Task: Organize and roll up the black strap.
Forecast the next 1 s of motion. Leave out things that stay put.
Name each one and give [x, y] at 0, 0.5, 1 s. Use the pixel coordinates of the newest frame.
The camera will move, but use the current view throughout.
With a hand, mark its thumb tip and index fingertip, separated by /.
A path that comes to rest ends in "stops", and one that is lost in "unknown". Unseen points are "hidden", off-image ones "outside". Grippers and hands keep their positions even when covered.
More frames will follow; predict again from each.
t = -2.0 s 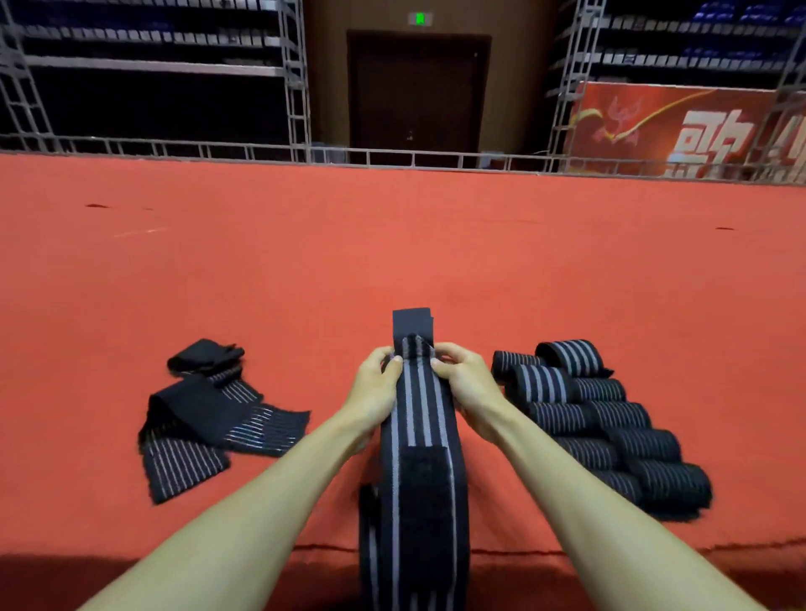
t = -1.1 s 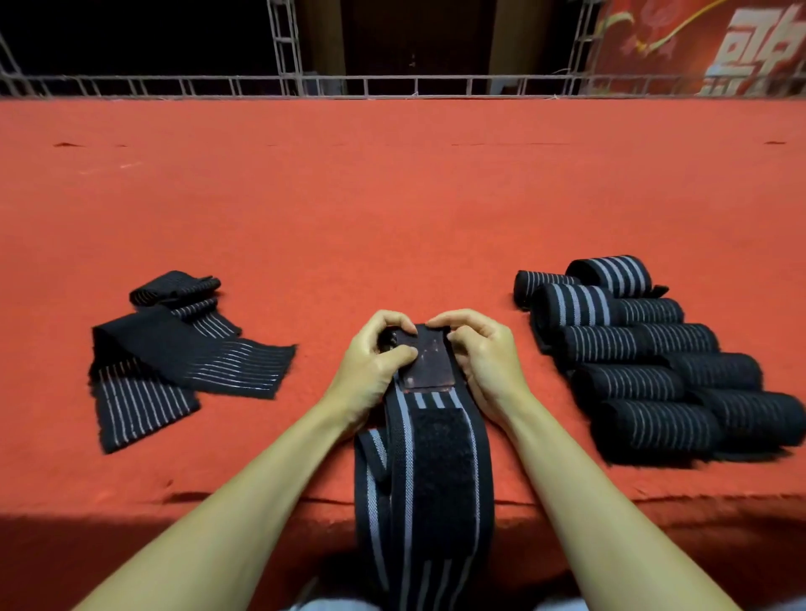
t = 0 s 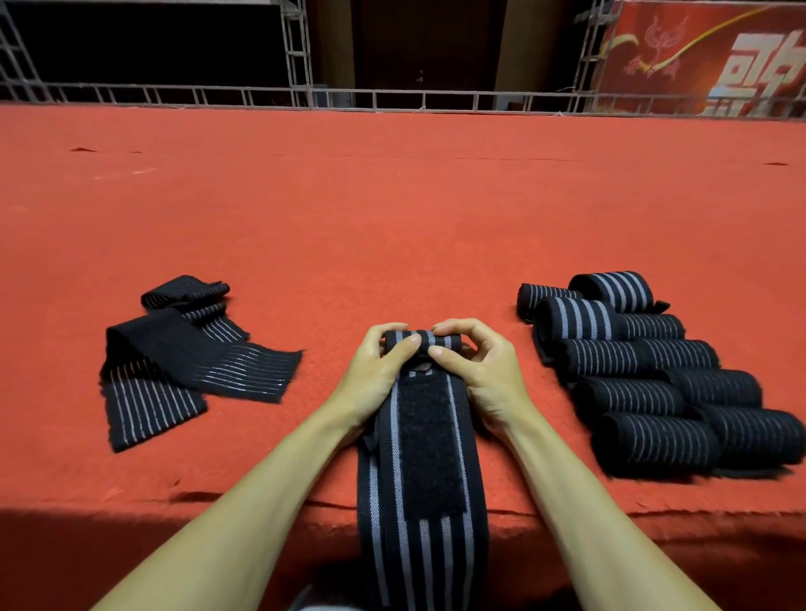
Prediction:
black wrap with wide gray stripes: [426, 447] [421, 441] [417, 431]
left hand: [417, 334]/[412, 325] [411, 356]/[408, 319] [415, 324]/[405, 311]
right hand: [428, 351]/[435, 334] [438, 319]/[428, 323] [430, 344]/[430, 326]

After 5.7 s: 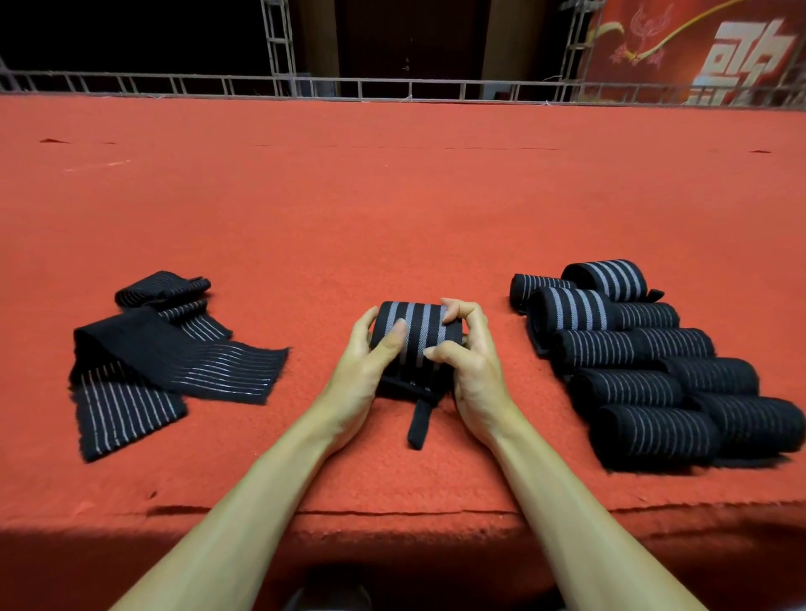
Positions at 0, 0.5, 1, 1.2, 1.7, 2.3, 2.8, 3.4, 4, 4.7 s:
black wrap with wide gray stripes: hidden hidden [470, 322] [486, 309] stops
black strap with thin stripes: [157, 363] [157, 363] [157, 363] [157, 363] [165, 361] [175, 358] [353, 365] [313, 380] [357, 384] [369, 384]

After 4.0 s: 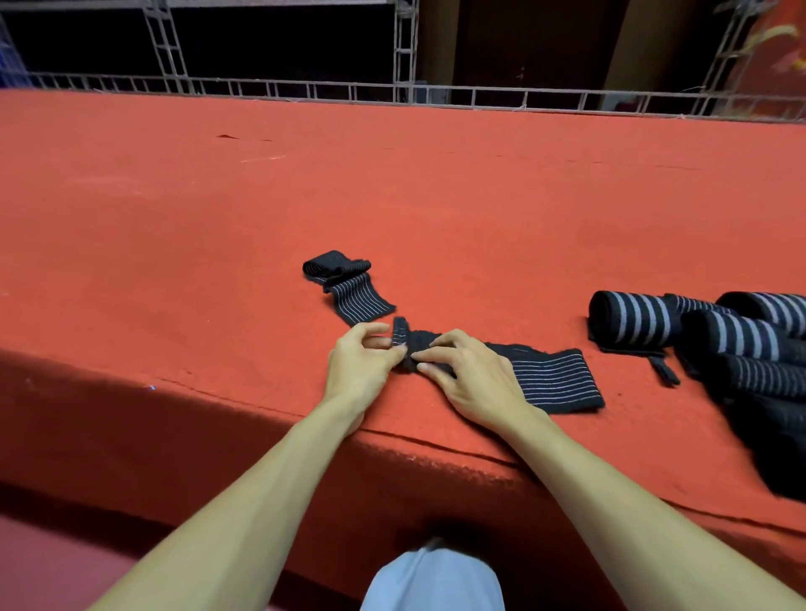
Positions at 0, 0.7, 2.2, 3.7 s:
black strap with thin stripes: [506, 370] [518, 372] [672, 334] [540, 441]
left hand: [403, 346]/[392, 327] [389, 338]/[400, 328] [665, 168]/[629, 177] [406, 323]/[407, 314]
right hand: [419, 362]/[411, 350] [428, 350]/[418, 341] [709, 42]/[699, 90] [499, 317]/[498, 291]

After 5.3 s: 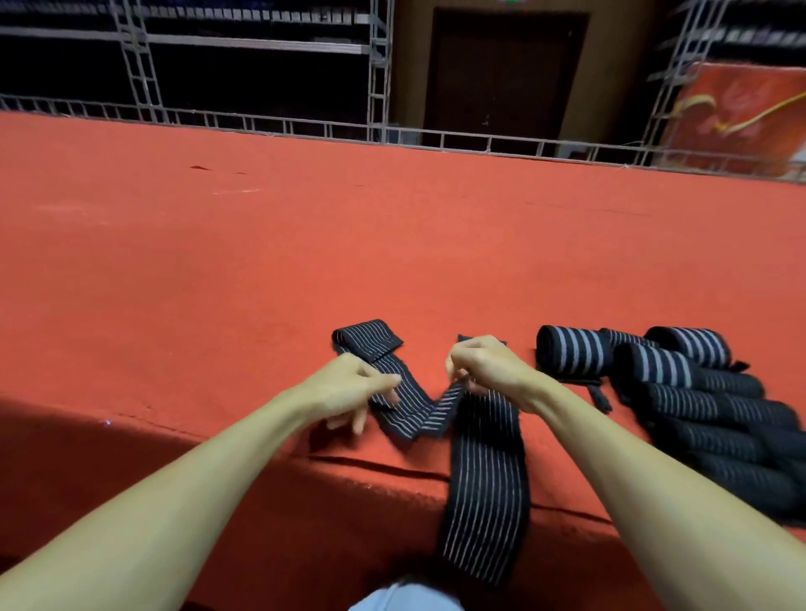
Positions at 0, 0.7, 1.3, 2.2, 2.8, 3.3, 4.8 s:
black strap with thin stripes: [487, 466] [487, 466] [487, 466] [487, 466] [487, 466] [484, 452] [515, 429]
black strap with thin stripes: [398, 391] [410, 426] [404, 406] [401, 442] [411, 448] [403, 448] [413, 474]
left hand: [391, 375]/[386, 398] [353, 327]/[357, 343] [375, 289]/[374, 319] [417, 355]/[427, 354] [412, 366]/[400, 349] [437, 362]/[428, 365] [506, 378]/[515, 386]
right hand: [456, 365]/[456, 380] [386, 364]/[407, 365] [407, 307]/[408, 295] [462, 293]/[469, 283] [446, 334]/[450, 331] [507, 367]/[500, 363] [533, 298]/[542, 307]

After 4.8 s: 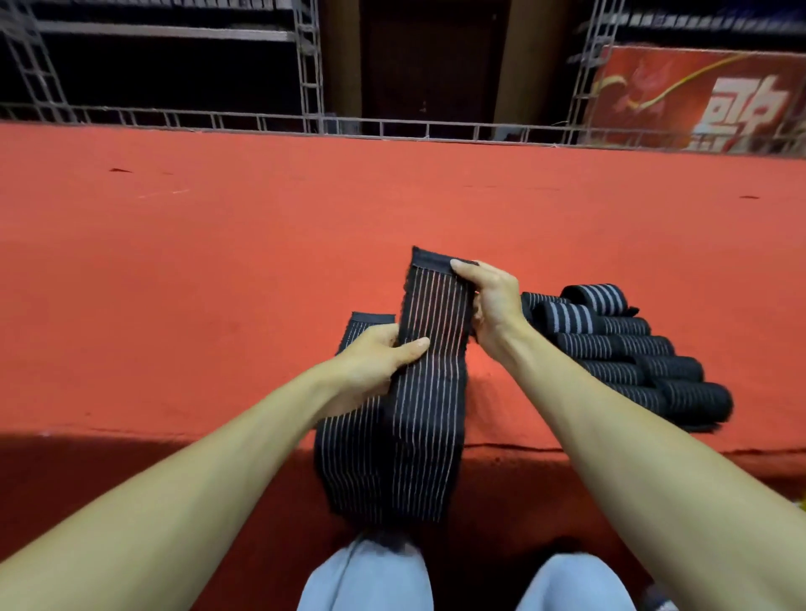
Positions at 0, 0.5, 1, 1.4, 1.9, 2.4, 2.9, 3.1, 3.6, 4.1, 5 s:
black strap with thin stripes: [431, 378] [341, 450] [353, 399] [361, 393] [360, 391] [355, 371] [431, 366] [439, 387] [424, 385] [422, 391] [424, 395]
black strap with thin stripes: [353, 435] hidden hidden hidden hidden [347, 421] [419, 382] [434, 401] [419, 402] stops
left hand: [428, 339]/[437, 346] [359, 327]/[358, 323] [353, 308]/[356, 306] [354, 308]/[356, 308] [352, 307]/[353, 307] [379, 299]/[377, 297] [427, 230]/[445, 244] [434, 278]/[437, 278] [420, 323]/[426, 319] [412, 323]/[416, 318] [412, 326]/[413, 315]
right hand: [446, 266]/[452, 273] [384, 319]/[383, 315] [379, 314]/[383, 312] [378, 315]/[385, 318] [377, 319]/[380, 316] [392, 309]/[396, 299] [444, 212]/[448, 219] [447, 258]/[457, 288] [433, 309]/[430, 326] [428, 329]/[429, 319] [428, 331]/[430, 317]

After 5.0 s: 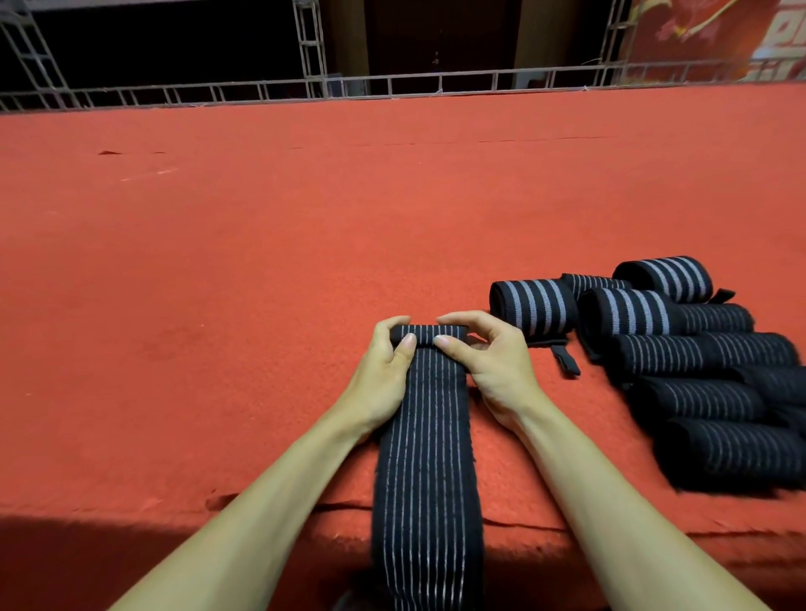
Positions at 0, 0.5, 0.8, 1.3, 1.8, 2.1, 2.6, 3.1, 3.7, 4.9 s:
black strap with thin stripes: [427, 447] [425, 445] [428, 443] [425, 436] [428, 432] [426, 421] [425, 420] [423, 409] [427, 392] [415, 359]
black strap with thin stripes: [427, 454] [425, 451] [428, 449] [429, 442] [433, 438] [432, 428] [434, 426] [436, 412] [436, 396] [417, 362]
left hand: [413, 333]/[415, 317] [406, 340]/[418, 319] [417, 332]/[416, 313] [400, 344]/[407, 322] [412, 346]/[414, 322] [414, 358]/[420, 322] [406, 343]/[396, 311] [409, 366]/[410, 302] [410, 345]/[411, 315] [415, 349]/[407, 306]
right hand: [435, 340]/[437, 322] [437, 327]/[431, 332] [433, 342]/[440, 322] [434, 327]/[430, 332] [432, 340]/[437, 321] [432, 330]/[431, 330] [428, 360]/[437, 337] [430, 331]/[427, 329] [432, 350]/[434, 322] [435, 322]/[426, 319]

